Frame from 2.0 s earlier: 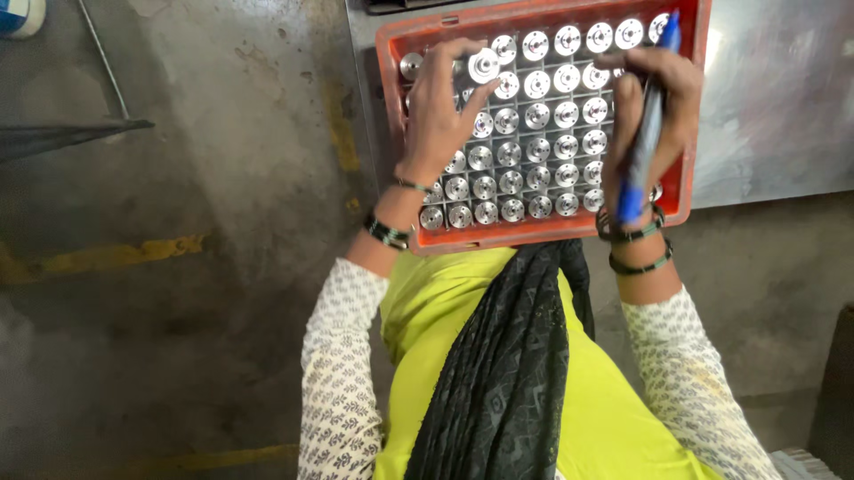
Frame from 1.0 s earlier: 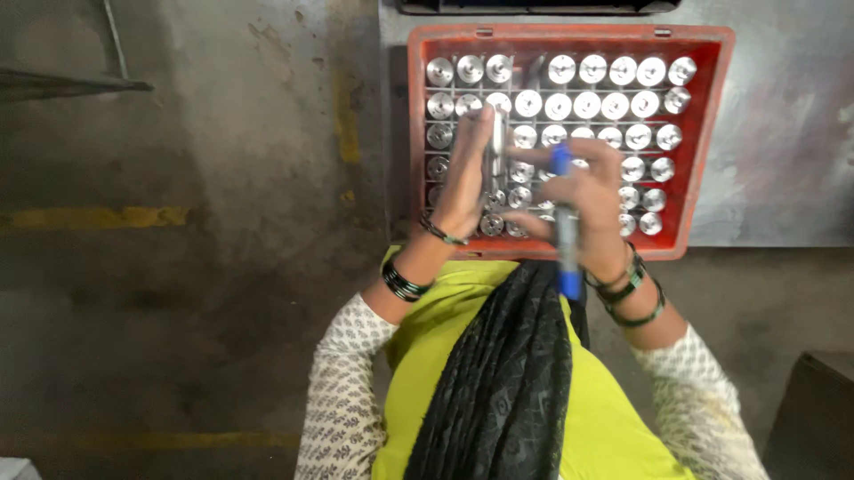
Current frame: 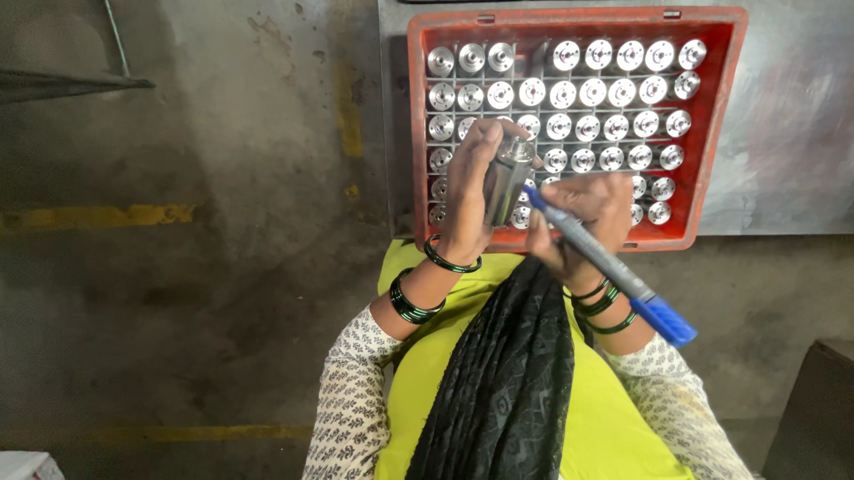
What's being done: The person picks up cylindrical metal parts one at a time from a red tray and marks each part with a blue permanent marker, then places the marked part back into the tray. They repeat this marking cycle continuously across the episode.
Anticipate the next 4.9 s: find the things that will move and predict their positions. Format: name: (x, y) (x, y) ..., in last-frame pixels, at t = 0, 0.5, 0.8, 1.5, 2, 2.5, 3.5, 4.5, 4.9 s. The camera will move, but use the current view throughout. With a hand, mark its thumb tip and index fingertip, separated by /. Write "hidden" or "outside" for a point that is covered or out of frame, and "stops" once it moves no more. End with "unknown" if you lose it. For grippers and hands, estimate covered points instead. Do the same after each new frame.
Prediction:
blue permanent marker: (607, 264) (592, 267) (679, 231) (572, 78) (549, 204) (619, 235) (608, 248) (600, 88) (584, 71)
cylindrical metal part: (507, 180) (517, 172) (520, 162) (529, 59) stops
cylindrical metal part: (566, 56) (566, 56) (566, 56) (558, 57) (514, 133) (492, 175) (507, 178) (560, 56) (560, 56)
cylindrical metal part: (598, 55) (598, 55) (598, 55) (598, 55) (598, 55) (598, 55) (598, 55) (585, 58) (578, 57)
left hand: (491, 134)/(513, 140) (494, 127)/(518, 133) (510, 128)/(519, 119) (543, 80)/(535, 37) (502, 97)/(525, 109) (483, 129)/(504, 131) (483, 123)/(514, 134) (543, 87)/(530, 45) (502, 131)/(493, 117)
right hand: (535, 203)/(555, 195) (531, 205)/(548, 199) (613, 168)/(644, 153) (541, 56)/(573, 39) (522, 190)/(537, 170) (548, 199)/(569, 182) (533, 203)/(548, 192) (569, 66)/(597, 42) (558, 69)/(582, 32)

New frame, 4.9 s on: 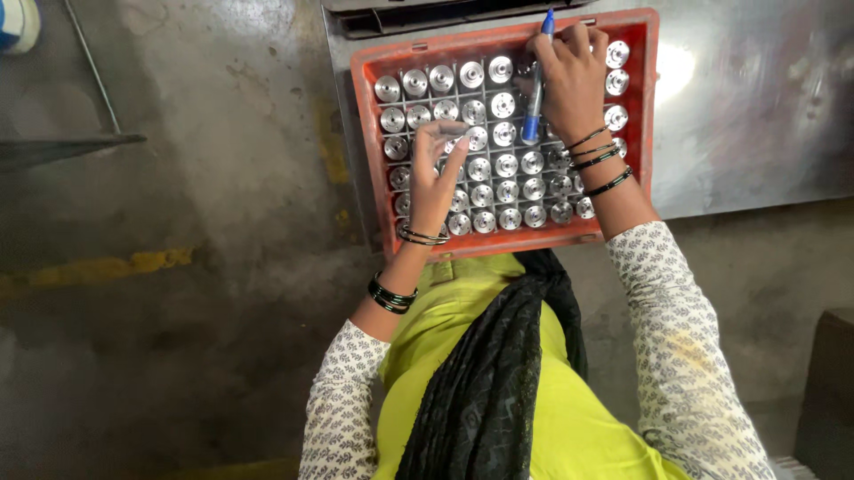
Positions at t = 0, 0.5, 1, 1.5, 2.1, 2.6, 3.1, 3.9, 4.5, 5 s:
blue permanent marker: (538, 80) (580, 244) (630, 255) (641, 295) (625, 305) (649, 108) (567, 66) (664, 231) (619, 277) (612, 295)
cylindrical metal part: (527, 68) (507, 175) (507, 212) (541, 217) (553, 210) (533, 74) (541, 60) stops
cylindrical metal part: (560, 64) (560, 64) (560, 64) (560, 64) (560, 64) (560, 64) (564, 58) (528, 162) (520, 203) (518, 201)
left hand: (466, 142)/(457, 129) (488, 133)/(514, 129) (474, 162)/(513, 165) (503, 160)/(544, 169) (513, 152)/(543, 165) (532, 84)/(532, 51) (525, 93)/(510, 76) (514, 118)/(533, 117) (513, 165)/(531, 153) (505, 150)/(521, 151)
right hand: (514, 80)/(531, 45) (534, 245)/(561, 230) (549, 223)/(568, 210) (567, 245)/(578, 233) (561, 247)/(579, 240) (619, 66)/(630, 55) (556, 52)/(571, 21) (600, 217)/(645, 169) (543, 228)/(558, 217) (539, 245)/(555, 232)

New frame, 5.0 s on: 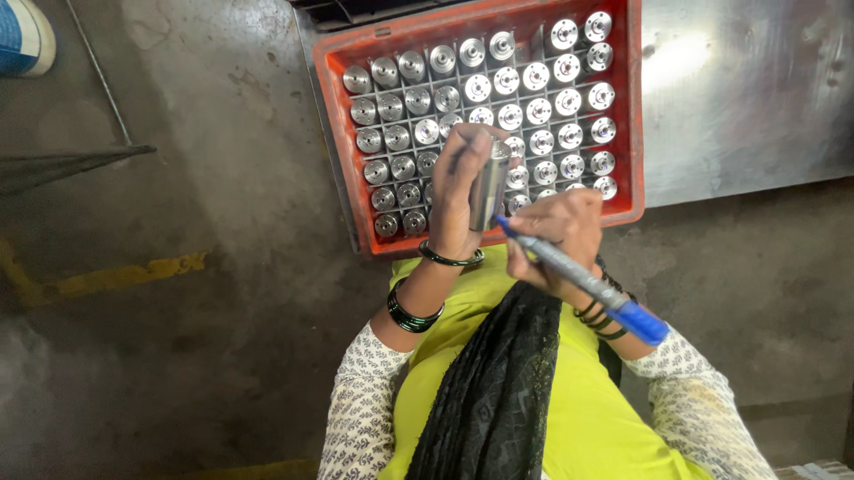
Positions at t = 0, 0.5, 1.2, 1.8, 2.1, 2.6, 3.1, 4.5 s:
blue permanent marker: (579, 277) (608, 209) (606, 52) (569, 183) (599, 226) (575, 259) (559, 286) (620, 62)
cylindrical metal part: (486, 187) (503, 185) (529, 63) stops
cylindrical metal part: (563, 35) (563, 35) (576, 30) (510, 100) (452, 159) (468, 192) (473, 194) (555, 70)
cylindrical metal part: (598, 27) (598, 27) (598, 27) (598, 27) (598, 27) (598, 27) (598, 27) (601, 51)
left hand: (473, 137)/(492, 138) (490, 134)/(492, 124) (449, 119)/(444, 108) (479, 94)/(504, 102) (432, 125)/(467, 123) (466, 164)/(487, 150) (470, 151)/(483, 151) (474, 149)/(462, 129)
right hand: (510, 230)/(522, 216) (545, 191)/(566, 169) (557, 32)/(590, 4) (528, 165)/(530, 147) (551, 198)/(585, 149) (505, 211)/(522, 199) (497, 236)/(508, 226) (592, 55)/(623, 29)

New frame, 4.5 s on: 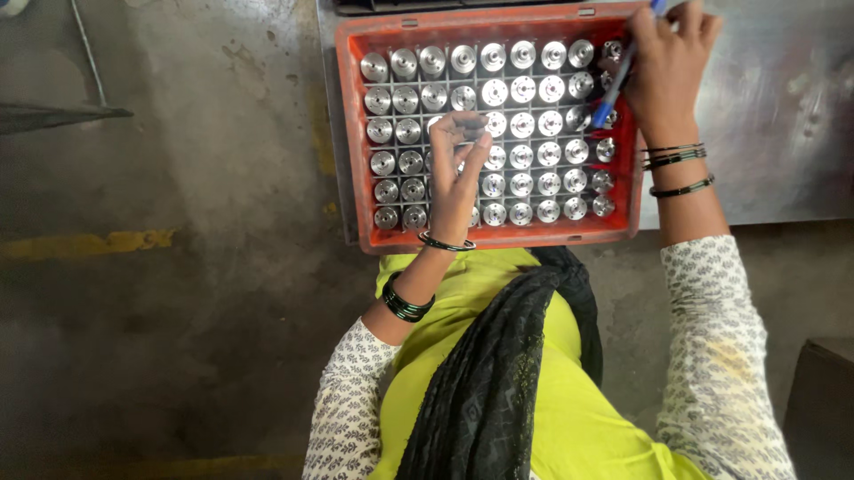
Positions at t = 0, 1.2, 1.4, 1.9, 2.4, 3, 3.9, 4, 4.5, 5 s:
blue permanent marker: (624, 67) (598, 258) (618, 253) (634, 251) (560, 298) (587, 287) (629, 128) (632, 116) (647, 119) (599, 276)
cylindrical metal part: (611, 53) (475, 192) (474, 188) (484, 189) (482, 199) (493, 210) (609, 78) stops
cylindrical metal part: (612, 79) (612, 79) (612, 79) (612, 79) (612, 79) (612, 79) (612, 79) (612, 79) (615, 105) (481, 199)
left hand: (487, 141)/(475, 121) (456, 158)/(486, 158) (447, 145)/(479, 145) (470, 151)/(500, 150) (480, 164)/(496, 165) (469, 157)/(495, 169) (486, 150)/(478, 130) (478, 148)/(471, 129) (510, 152)/(515, 140) (478, 157)/(498, 164)
right hand: (597, 59)/(630, 35) (528, 228)/(546, 214) (543, 224)/(563, 212) (558, 223)/(577, 213) (505, 243)/(519, 236) (529, 234)/(542, 228) unknown

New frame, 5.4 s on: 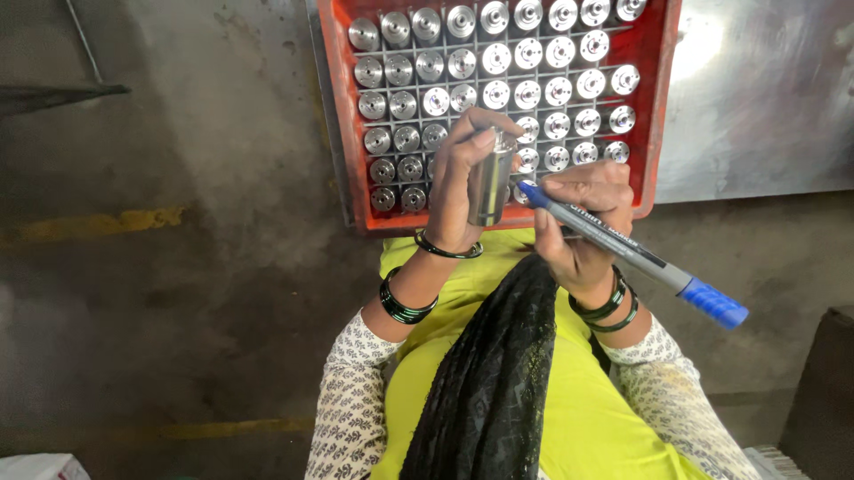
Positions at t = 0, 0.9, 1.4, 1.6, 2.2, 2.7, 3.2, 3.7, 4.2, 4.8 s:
blue permanent marker: (630, 252) (603, 263) (641, 144) (678, 83) (600, 58) (613, 222) (596, 249) (576, 268) (593, 259) (611, 77)
cylindrical metal part: (490, 179) (498, 174) (549, 150) (644, 32) (632, 38) (622, 44) stops
cylindrical metal part: (594, 47) (594, 47) (594, 47) (594, 47) (588, 46) (485, 133) (488, 170) (488, 175) (498, 177) (592, 50)
left hand: (484, 138)/(507, 137) (471, 113)/(513, 126) (529, 107)/(533, 81) (499, 96)/(500, 79) (494, 106)/(500, 91) (470, 91)/(492, 98) (488, 138)/(493, 126) (481, 128)/(496, 130) (482, 121)/(500, 122) (478, 102)/(475, 90)
right hand: (540, 201)/(559, 187) (531, 203)/(547, 193) (566, 137)/(617, 94) (634, 62)/(673, 38) (579, 53)/(610, 25) (552, 220)/(576, 173) (522, 203)/(538, 189) (511, 215)/(524, 205) (535, 211)/(556, 192) (573, 58)/(608, 32)

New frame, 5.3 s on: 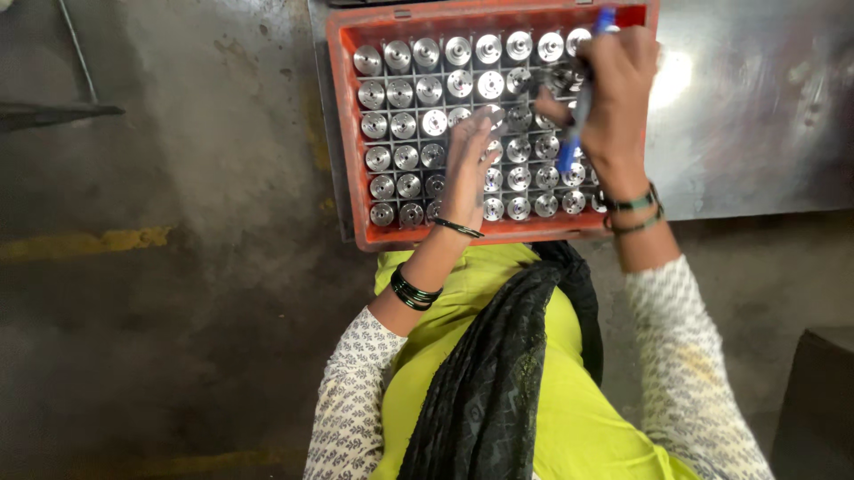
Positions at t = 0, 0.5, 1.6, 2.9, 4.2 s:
blue permanent marker: (584, 93) (589, 238) (587, 253) (573, 95) (574, 241)
cylindrical metal part: (558, 80) (486, 174) (492, 180) (551, 77) (542, 85)
cylindrical metal part: (519, 81) (519, 81) (519, 81) (519, 81) (471, 182)
left hand: (483, 124)/(490, 113) (470, 127)/(490, 132) (472, 131)/(490, 137) (448, 115)/(442, 101) (466, 157)/(478, 146)
right hand: (535, 97)/(584, 72) (536, 197)/(567, 169) (520, 204)/(536, 194) (536, 80)/(568, 61) (509, 204)/(522, 195)

